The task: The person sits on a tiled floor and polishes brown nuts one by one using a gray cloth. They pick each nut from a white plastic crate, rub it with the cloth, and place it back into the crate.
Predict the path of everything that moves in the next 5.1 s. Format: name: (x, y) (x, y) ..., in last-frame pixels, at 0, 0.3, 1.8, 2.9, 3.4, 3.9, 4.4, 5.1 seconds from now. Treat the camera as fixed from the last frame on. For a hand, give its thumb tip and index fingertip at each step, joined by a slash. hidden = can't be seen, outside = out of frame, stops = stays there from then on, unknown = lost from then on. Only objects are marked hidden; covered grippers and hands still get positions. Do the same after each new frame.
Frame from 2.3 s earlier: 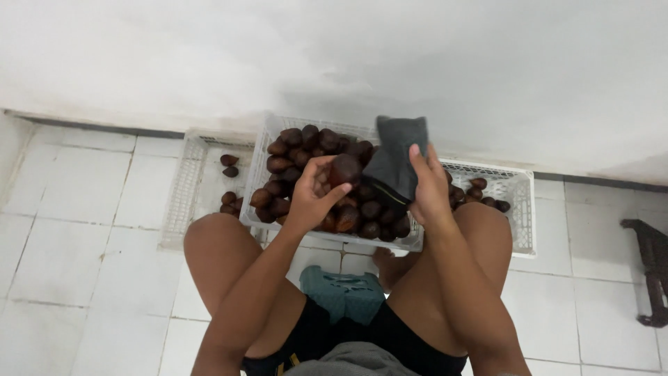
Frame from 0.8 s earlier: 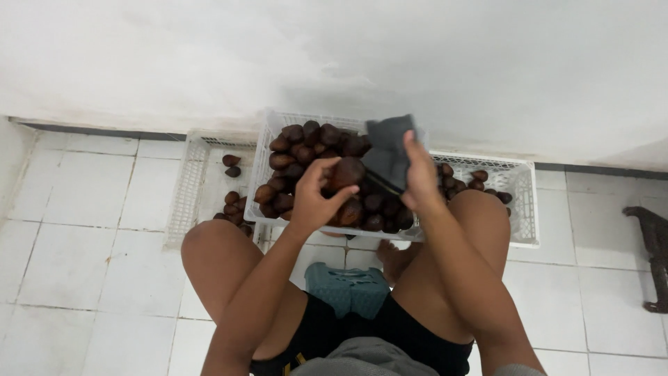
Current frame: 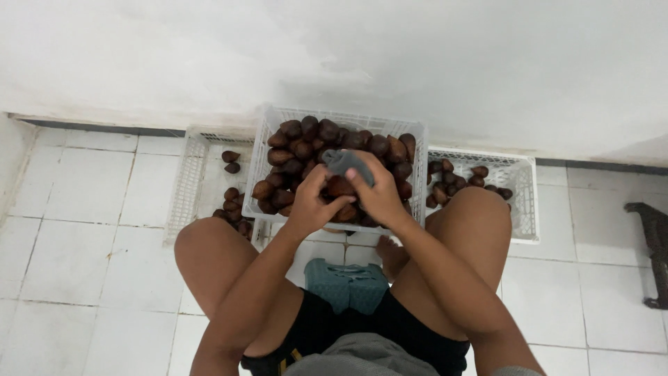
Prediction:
gray cloth: (349, 165) (371, 166) (363, 160) (352, 159) (382, 163) (380, 163) (381, 165) (353, 163)
brown teardrop-shaped nut: (339, 186) (347, 179) (331, 167) (336, 168) (344, 173) (334, 172) (338, 171) (342, 178)
left hand: (351, 193)/(343, 169) (352, 193)/(344, 163) (327, 170)/(328, 149) (326, 161)/(338, 151) (337, 174)/(345, 161) (338, 173)/(338, 158) (337, 171)/(338, 159) (350, 182)/(346, 165)
right hand: (347, 169)/(346, 151) (381, 148)/(367, 149) (367, 169)/(374, 139) (358, 178)/(362, 144) (396, 147)/(399, 134) (393, 150)/(397, 134) (395, 151)/(398, 134) (359, 173)/(358, 146)

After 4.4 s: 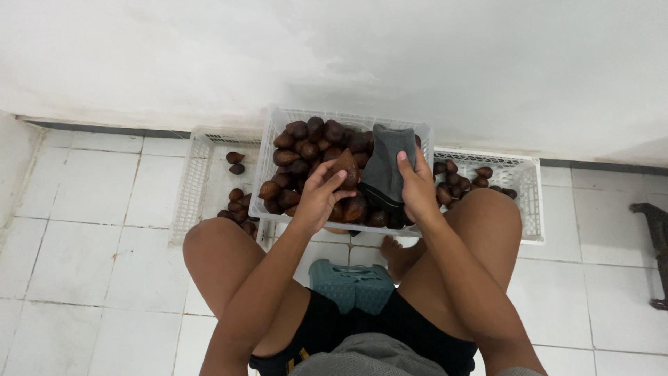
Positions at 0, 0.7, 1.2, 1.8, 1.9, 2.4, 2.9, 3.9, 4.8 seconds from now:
gray cloth: (387, 165) (360, 163) (377, 164) (377, 165) (377, 165) (361, 164) (402, 156) (384, 166) (387, 165)
brown teardrop-shaped nut: (344, 171) (349, 178) (343, 172) (344, 177) (343, 179) (346, 184) (347, 185) (346, 188) (346, 182)
left hand: (344, 171)/(345, 159) (357, 182)/(353, 165) (350, 179)/(346, 159) (343, 172)/(351, 159) (344, 173)/(352, 158) (344, 175)/(348, 171) (347, 178)/(342, 174) (334, 165)/(353, 182) (335, 165)/(351, 178)
right hand: (402, 151)/(405, 134) (367, 173)/(365, 146) (389, 158)/(390, 142) (388, 159)/(389, 141) (390, 160)/(391, 141) (370, 178)/(368, 150) (408, 153)/(408, 136) (382, 171)/(385, 149) (394, 162)/(398, 144)

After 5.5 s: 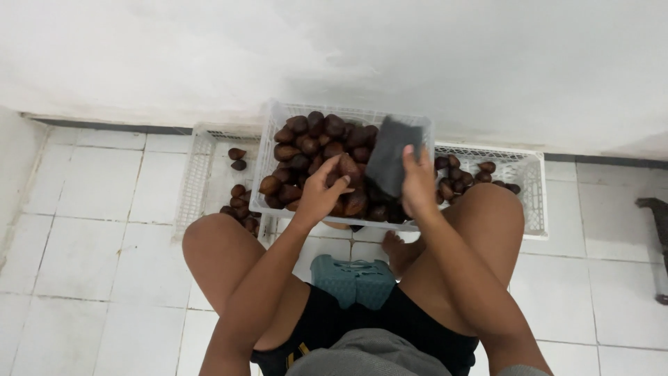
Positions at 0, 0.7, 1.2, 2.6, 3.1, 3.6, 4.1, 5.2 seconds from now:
gray cloth: (392, 156) (344, 167) (392, 152) (373, 170) (368, 164) (387, 160) (392, 160) (376, 170)
left hand: (351, 176)/(346, 156) (352, 174)/(350, 159) (349, 172)/(349, 154) (350, 178)/(338, 153) (356, 180)/(340, 157) (361, 188)/(357, 165) (346, 177)/(345, 160) (348, 174)/(344, 158)
right hand: (412, 148)/(418, 142) (355, 181)/(350, 154) (407, 162)/(408, 141) (384, 154)/(385, 141) (375, 180)/(380, 151) (410, 146)/(400, 144) (416, 145)/(404, 143) (392, 155)/(381, 152)

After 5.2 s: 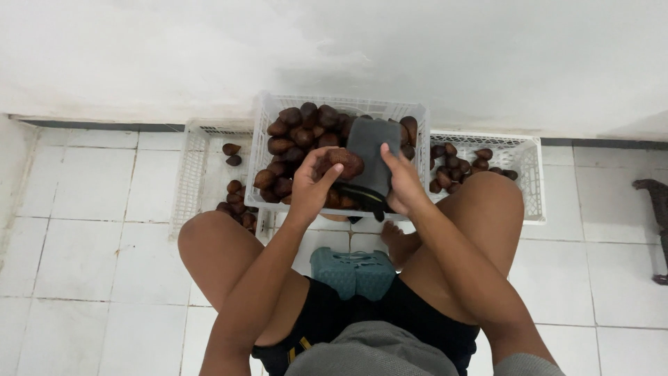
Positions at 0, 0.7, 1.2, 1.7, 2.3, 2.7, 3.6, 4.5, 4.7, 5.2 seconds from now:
brown teardrop-shaped nut: (343, 164) (350, 170) (346, 166) (346, 160) (344, 159) (344, 161) (349, 162) (352, 166) (351, 165) (361, 167)
left hand: (342, 164)/(338, 148) (354, 176)/(342, 165) (350, 171)/(344, 151) (349, 177)/(342, 138) (346, 172)/(339, 143) (348, 174)/(339, 146) (348, 173)/(342, 147) (352, 179)/(348, 152) (355, 179)/(346, 154) (359, 179)/(354, 154)
right hand: (386, 143)/(375, 142) (378, 149)/(373, 140) (397, 143)/(388, 137) (401, 139)/(388, 135) (397, 141)/(384, 136) (385, 144)/(380, 136) (386, 145)/(380, 136) (383, 148)/(380, 135) (375, 154)/(374, 137) (383, 145)/(374, 136)

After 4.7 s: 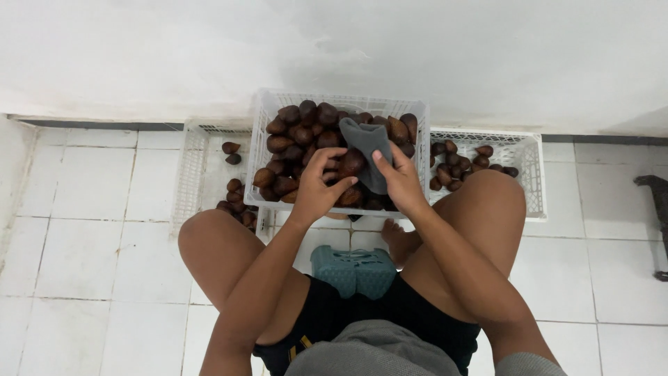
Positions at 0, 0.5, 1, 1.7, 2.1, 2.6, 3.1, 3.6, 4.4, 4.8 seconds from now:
gray cloth: (368, 149) (368, 149) (347, 160) (377, 142) (361, 149) (390, 141) (362, 152) (353, 160) (341, 164) (374, 157)
brown teardrop-shaped nut: (352, 163) (361, 165) (351, 163) (338, 160) (348, 170) (349, 165) (353, 176) (346, 179) (348, 173) (350, 170)
left hand: (355, 177)/(346, 151) (360, 177)/(355, 152) (346, 170)/(342, 148) (336, 161)/(337, 145) (353, 174)/(348, 153) (355, 174)/(347, 149) (359, 183)/(351, 160) (358, 176)/(347, 153) (350, 175)/(338, 153) (354, 181)/(345, 152)
right hand: (376, 151)/(374, 135) (383, 142)/(375, 133) (356, 175)/(353, 150) (386, 149)/(385, 129) (371, 156)/(367, 137) (407, 132)/(400, 125) (376, 161)/(371, 143) (362, 171)/(357, 146) (350, 177)/(343, 153) (382, 140)/(376, 138)

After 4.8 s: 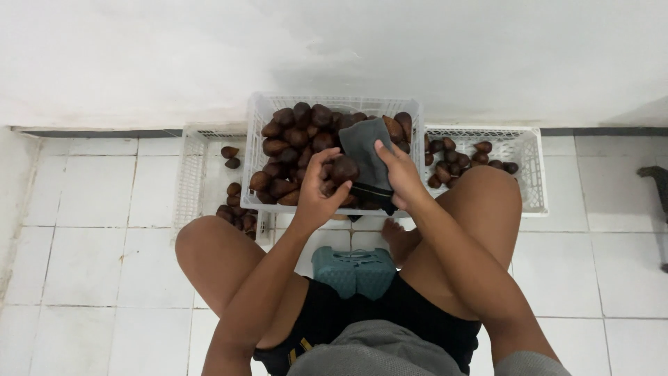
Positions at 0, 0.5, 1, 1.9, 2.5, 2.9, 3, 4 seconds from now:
gray cloth: (368, 157) (364, 172) (347, 158) (359, 160) (409, 129) (374, 153) (381, 146) (378, 146)
brown teardrop-shaped nut: (343, 170) (353, 172) (330, 176) (353, 174) (340, 162) (343, 161) (339, 162) (331, 159)
left hand: (349, 181)/(338, 153) (354, 184)/(339, 161) (357, 183)/(339, 166) (357, 183)/(348, 162) (340, 173)/(332, 165) (344, 173)/(342, 155) (341, 172)/(336, 153) (333, 162)/(327, 149)
right hand: (375, 139)/(370, 138) (371, 140)/(361, 148) (351, 185)/(348, 149) (372, 140)/(361, 157) (436, 111)/(420, 115) (398, 135)/(387, 138) (407, 131)/(396, 134) (409, 138)/(401, 139)

